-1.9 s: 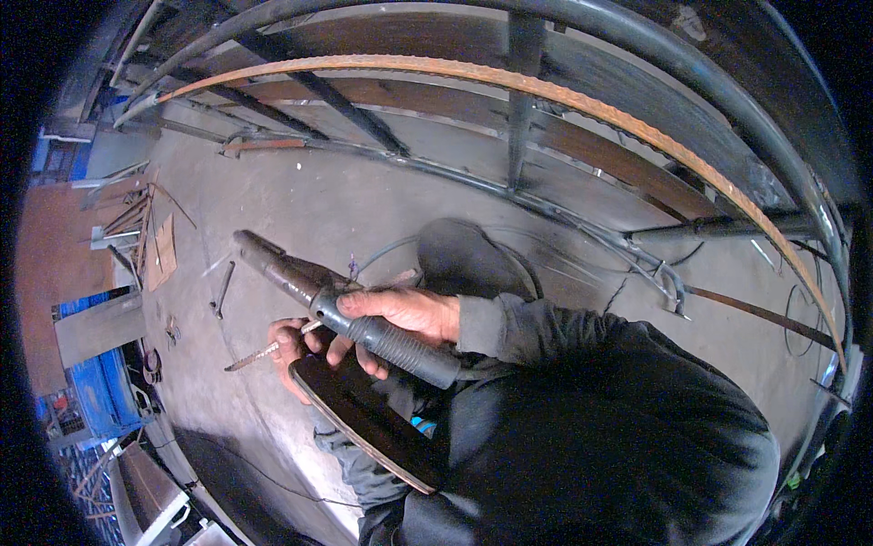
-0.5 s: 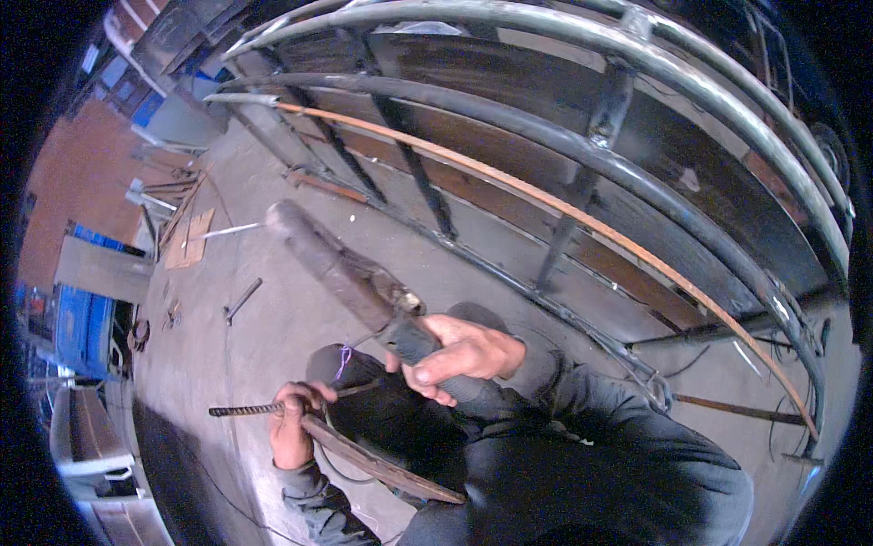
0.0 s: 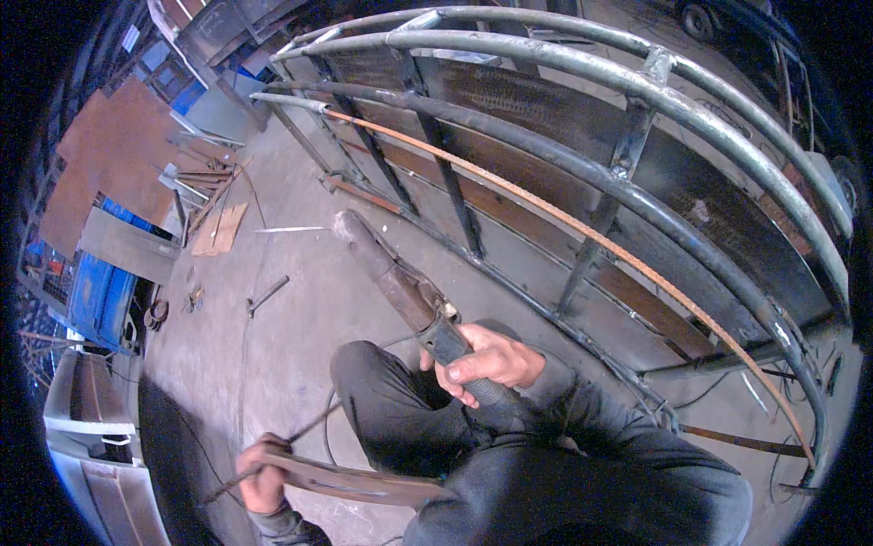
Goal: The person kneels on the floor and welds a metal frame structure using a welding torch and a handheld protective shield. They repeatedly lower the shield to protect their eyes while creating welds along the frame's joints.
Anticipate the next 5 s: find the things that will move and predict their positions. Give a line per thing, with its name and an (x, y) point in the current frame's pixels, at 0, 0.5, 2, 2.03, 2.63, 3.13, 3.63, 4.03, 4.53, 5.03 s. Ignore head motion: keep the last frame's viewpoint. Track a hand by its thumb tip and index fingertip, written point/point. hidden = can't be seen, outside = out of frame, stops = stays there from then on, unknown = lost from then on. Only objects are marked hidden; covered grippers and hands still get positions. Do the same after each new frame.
welding torch (electrode holder): (426, 317) (441, 338) (465, 287) (461, 285) (436, 226) (399, 213) (424, 217) (429, 234) (446, 242) (450, 244)
brown handheld welding shield: (355, 482) (290, 423) (344, 313) (343, 313) (343, 308) (336, 311) (321, 331) (310, 311) (331, 206) (337, 210)
short rebar rod: (273, 453) (247, 451) (343, 315) (343, 316) (340, 313) (336, 313) (313, 326) (291, 314) (305, 249) (310, 253)
left hand: (273, 465)/(280, 453) (261, 432)/(263, 431) (341, 318)/(336, 312) (342, 318)/(337, 312) (340, 317)/(336, 308) (332, 316)/(328, 311) (316, 324)/(311, 323) (299, 311)/(297, 308) (310, 222)/(311, 224) (314, 228)/(319, 227)
right hand: (448, 373)/(428, 366) (462, 377)/(434, 362) (450, 327)/(485, 300) (447, 324)/(483, 297) (431, 248)/(461, 228) (398, 230)/(420, 212) (422, 230)/(443, 218) (426, 253)/(439, 245) (445, 259)/(455, 251) (443, 258)/(459, 251)

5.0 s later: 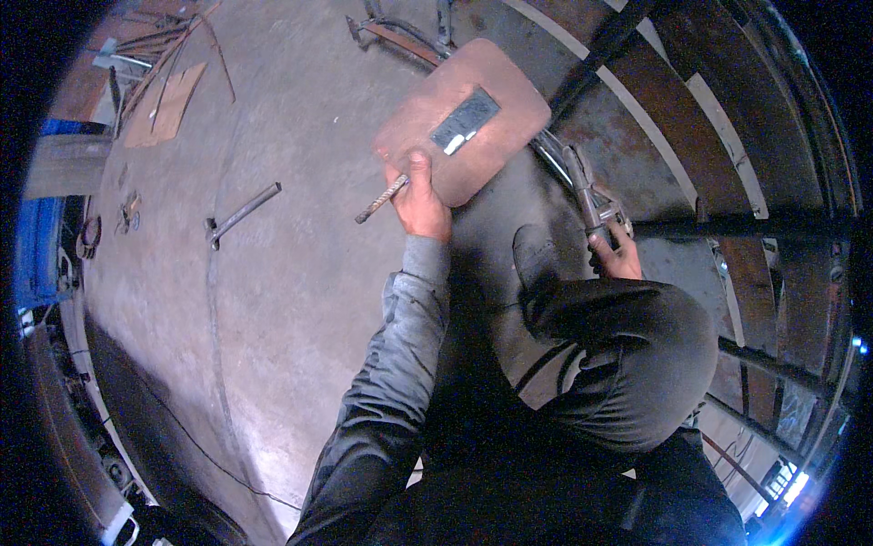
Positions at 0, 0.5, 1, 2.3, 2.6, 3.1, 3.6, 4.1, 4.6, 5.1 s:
welding torch (electrode holder): (595, 216) (603, 218) (600, 211) (634, 201) (626, 200) (619, 190) (618, 191) (616, 198) (596, 205) (576, 256)
brown handheld welding shield: (464, 123) (539, 160) (512, 175) (278, 491) (315, 494) (312, 525) (322, 483) (348, 386) stops
short rebar rod: (390, 192) (441, 189) (398, 215) (306, 507) (345, 515) (359, 535) (340, 502) (345, 406) stops
left hand: (417, 151)/(401, 138) (480, 164)/(475, 137) (440, 187)/(429, 157) (292, 474)/(282, 452) (331, 485)/(320, 465) (337, 515)/(326, 494) (325, 476)/(330, 457) (341, 398)/(343, 403) (556, 486)/(557, 470) (526, 499)/(530, 483)
right hand: (592, 237)/(598, 226) (595, 231)/(599, 220) (598, 233)/(600, 228) (638, 204)/(633, 205) (633, 206)/(628, 210) (627, 195)/(620, 199) (628, 199)/(622, 197) (625, 201)/(618, 205) (612, 228)/(589, 208) (622, 290)/(597, 262)

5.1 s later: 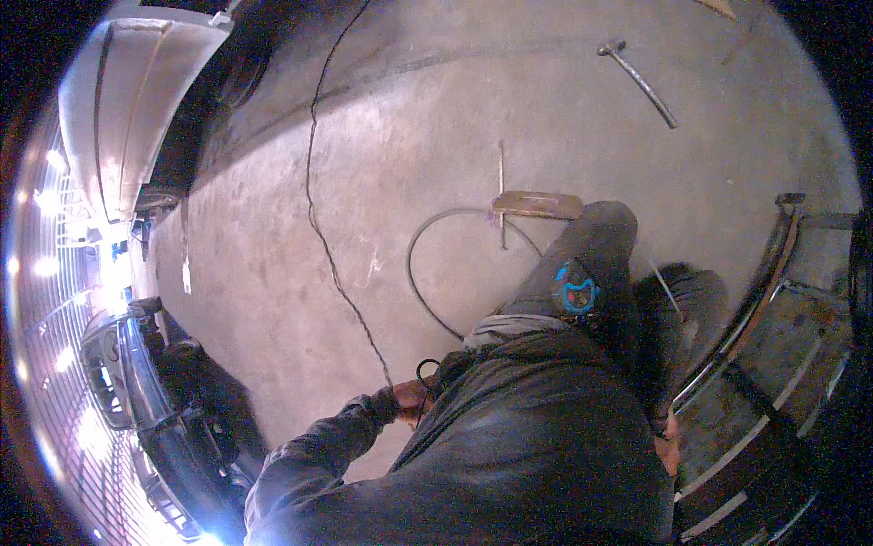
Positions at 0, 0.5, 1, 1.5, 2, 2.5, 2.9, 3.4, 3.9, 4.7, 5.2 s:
welding torch (electrode holder): (668, 385) (667, 378) (710, 392) (728, 344) (714, 331) (720, 334) (705, 338) (699, 364) (700, 365) (692, 427) (674, 426)
brown handheld welding shield: (537, 205) (537, 205) (537, 205) (537, 205) (537, 205) (537, 205) (537, 205) (537, 205) (537, 205) (537, 205) (501, 189)
left hand: (438, 391)/(451, 390) (447, 376)/(456, 359) (510, 294)/(508, 292) (515, 305)/(514, 299) (464, 395)/(482, 368) (461, 404)/(483, 365) (498, 312)/(514, 304) (513, 332)/(536, 310) (516, 337)/(544, 312) (464, 190)/(458, 200) (442, 181)/(450, 184)
right hand: (650, 426)/(663, 402) (644, 420)/(658, 390) (661, 385)/(675, 355) (670, 371)/(681, 338) (671, 371)/(682, 337) (671, 375)/(683, 340) (671, 383)/(683, 347) (664, 405)/(679, 370) (669, 415)/(685, 381) (669, 453)/(686, 426) (655, 440)/(664, 437)

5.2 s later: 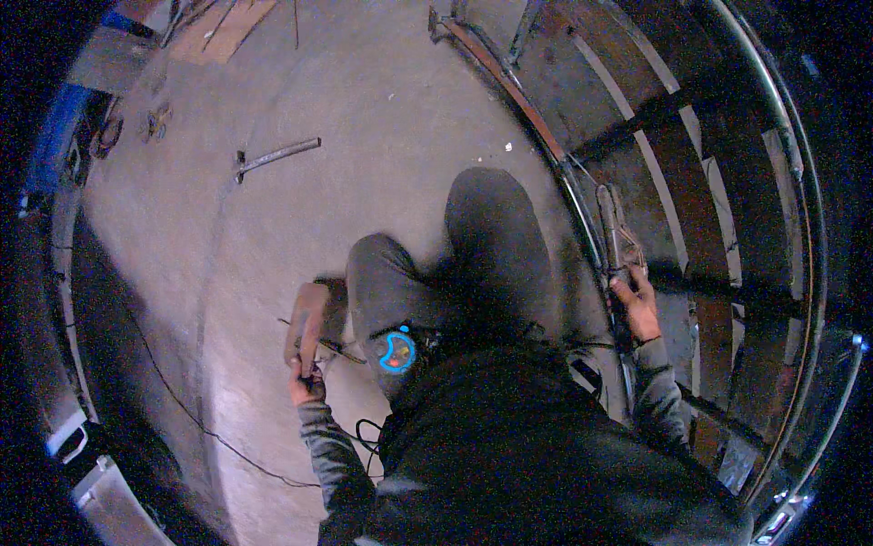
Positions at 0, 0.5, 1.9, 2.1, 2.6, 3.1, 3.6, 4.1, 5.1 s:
brown handheld welding shield: (310, 325) (409, 172) (633, 219) (634, 224) (510, 94) (643, 256) (643, 265) (661, 290) (662, 270)
left hand: (298, 353)/(305, 347) (330, 275)/(320, 246) (561, 276)/(564, 217) (563, 276)/(565, 222) (471, 195)/(440, 160) (579, 321)/(576, 247) (576, 332)/(581, 256) (572, 358)/(582, 294) (573, 339)/(579, 275)

